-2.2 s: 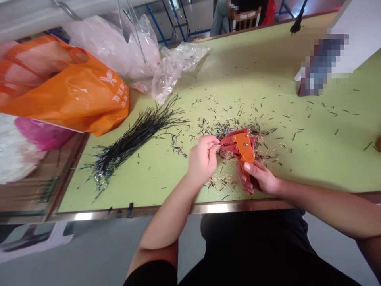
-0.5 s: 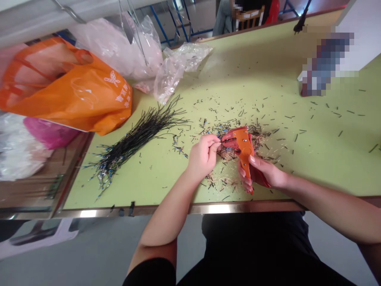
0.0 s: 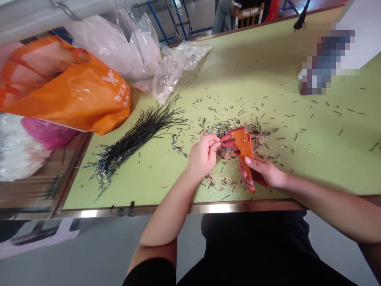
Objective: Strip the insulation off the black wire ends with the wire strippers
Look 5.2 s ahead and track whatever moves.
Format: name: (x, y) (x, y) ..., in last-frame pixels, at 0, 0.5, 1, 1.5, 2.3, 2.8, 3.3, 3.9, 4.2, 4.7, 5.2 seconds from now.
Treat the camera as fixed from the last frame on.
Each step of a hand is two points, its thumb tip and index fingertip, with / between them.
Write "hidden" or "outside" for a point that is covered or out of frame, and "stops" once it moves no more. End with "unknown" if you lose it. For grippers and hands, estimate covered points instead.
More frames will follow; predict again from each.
orange and red wire strippers: (244, 147) (245, 146) (261, 142) (264, 142) (276, 132) (263, 136) (266, 135) (263, 135) (263, 134) (253, 139) (254, 141)
short black wire: (222, 142) (218, 139) (226, 142) (216, 140) (224, 141) (239, 154) (242, 157) (243, 159) (243, 156) (221, 139) (222, 141)
left hand: (216, 144)/(216, 141) (209, 145)/(212, 151) (219, 145)/(223, 145) (213, 140)/(214, 148) (218, 142)/(222, 144) (232, 156)/(234, 157) (236, 160)/(238, 162) (236, 163)/(238, 163) (235, 161)/(238, 163) (218, 138)/(223, 144) (220, 140)/(223, 145)
right hand: (244, 158)/(246, 176) (252, 159)/(246, 176) (262, 159)/(254, 175) (266, 157)/(260, 176) (269, 149)/(248, 152) (260, 150)/(245, 159) (264, 148)/(247, 162) (261, 147)/(253, 164) (259, 146)/(255, 163) (269, 136)/(254, 166) (262, 144)/(258, 170)

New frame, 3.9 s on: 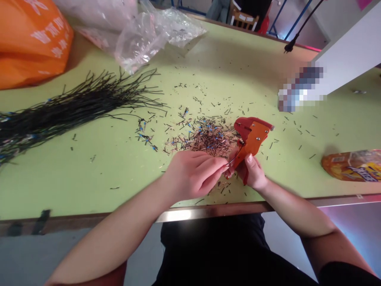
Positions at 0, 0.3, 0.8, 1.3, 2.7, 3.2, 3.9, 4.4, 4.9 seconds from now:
orange and red wire strippers: (252, 141) (253, 140) (242, 143) (243, 145) (246, 147) (247, 147) (245, 152) (244, 151) (244, 148)
short black wire: (230, 163) (231, 160) (207, 137) (208, 139) (206, 140) (206, 142) (206, 142) (207, 144) (211, 146)
left hand: (223, 167)/(225, 167) (222, 165)/(224, 167) (205, 135)/(208, 142) (207, 138)/(207, 144) (204, 138)/(205, 143) (202, 140)/(205, 144) (206, 140)/(204, 145) (207, 143)/(206, 147) (212, 143)/(207, 150)
right hand: (249, 153)/(235, 168) (249, 152)/(238, 168) (258, 143)/(238, 171) (251, 150)/(241, 175) (228, 162)/(224, 159) (241, 157)/(231, 170) (238, 161)/(233, 179) (238, 157)/(238, 180) (241, 150)/(237, 174)

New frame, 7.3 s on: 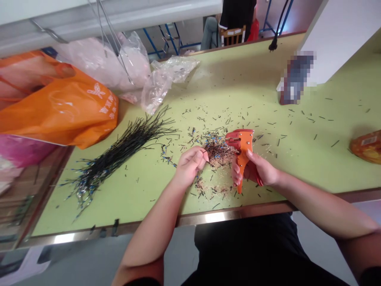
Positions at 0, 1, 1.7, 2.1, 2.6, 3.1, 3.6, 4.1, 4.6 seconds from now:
orange and red wire strippers: (245, 149) (246, 151) (324, 110) (246, 147) (241, 149) (240, 151) (244, 150) stops
short black wire: (204, 152) (204, 150) (198, 146) (194, 145) (219, 158) (227, 161) (231, 168) stops
left hand: (201, 152)/(207, 161) (203, 148)/(207, 157) (154, 128)/(158, 138) (197, 144)/(199, 150) (216, 158)/(217, 160) (221, 162)/(221, 166) (227, 169)/(227, 173) (228, 172)/(228, 174) (229, 173)/(228, 175)
right hand: (246, 150)/(239, 173) (244, 152)/(241, 176) (312, 109)/(297, 124) (247, 150)/(236, 168) (243, 155)/(229, 168) (242, 154)/(228, 170) (245, 155)/(232, 170) (244, 154)/(232, 169) (242, 156)/(230, 171)

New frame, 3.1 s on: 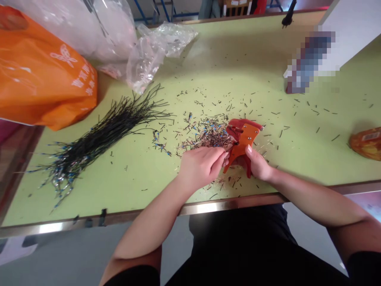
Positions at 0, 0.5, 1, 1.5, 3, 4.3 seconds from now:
orange and red wire strippers: (244, 141) (248, 140) (248, 140) (249, 141) (254, 133) (244, 143)
short black wire: (229, 151) (234, 159) (235, 160) (236, 161) (212, 143) (211, 142)
left hand: (223, 152)/(222, 156) (229, 160)/(229, 164) (230, 163)/(230, 166) (232, 165)/(230, 166) (209, 142)/(215, 147) (208, 144)/(212, 148)
right hand: (248, 145)/(229, 161) (250, 145)/(233, 161) (249, 145)/(234, 159) (246, 147)/(230, 162) (247, 143)/(238, 151) (244, 146)/(237, 165)

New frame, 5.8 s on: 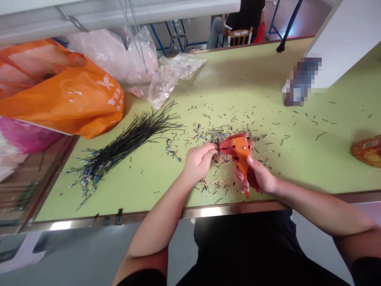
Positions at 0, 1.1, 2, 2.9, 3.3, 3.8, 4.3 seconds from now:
short black wire: (218, 149) (233, 154) (235, 158) (225, 150) (221, 147) stops
left hand: (215, 147)/(216, 153) (227, 157)/(227, 161) (232, 161)/(228, 168) (221, 153)/(223, 159) (216, 149)/(218, 149) (218, 148)/(217, 150) (217, 150)/(215, 146)
right hand: (247, 155)/(244, 179) (249, 153)/(234, 161) (246, 152)/(233, 156) (252, 143)/(238, 165) (249, 145)/(238, 169) (249, 147)/(237, 171) (245, 150)/(234, 171)

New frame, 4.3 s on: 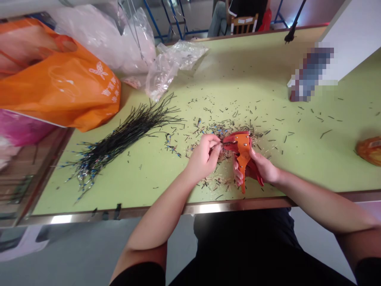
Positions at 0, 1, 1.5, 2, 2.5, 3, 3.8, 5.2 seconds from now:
orange and red wire strippers: (243, 151) (242, 152) (245, 150) (272, 135) (248, 146) (252, 144) (251, 145) (244, 151)
short black wire: (222, 143) (222, 145) (222, 144) (215, 140) (237, 151) (238, 152) (241, 154) (221, 142)
left hand: (219, 146)/(217, 142) (219, 147)/(219, 144) (219, 147)/(219, 145) (214, 140)/(212, 137) (231, 153)/(234, 153) (232, 156)/(236, 155) (235, 159)/(241, 158) (219, 144)/(221, 140)
right hand: (249, 147)/(237, 168) (240, 152)/(240, 172) (248, 152)/(241, 172) (277, 136)/(258, 148) (250, 153)/(235, 164) (253, 149)/(236, 156) (249, 147)/(245, 168) (245, 150)/(240, 170)

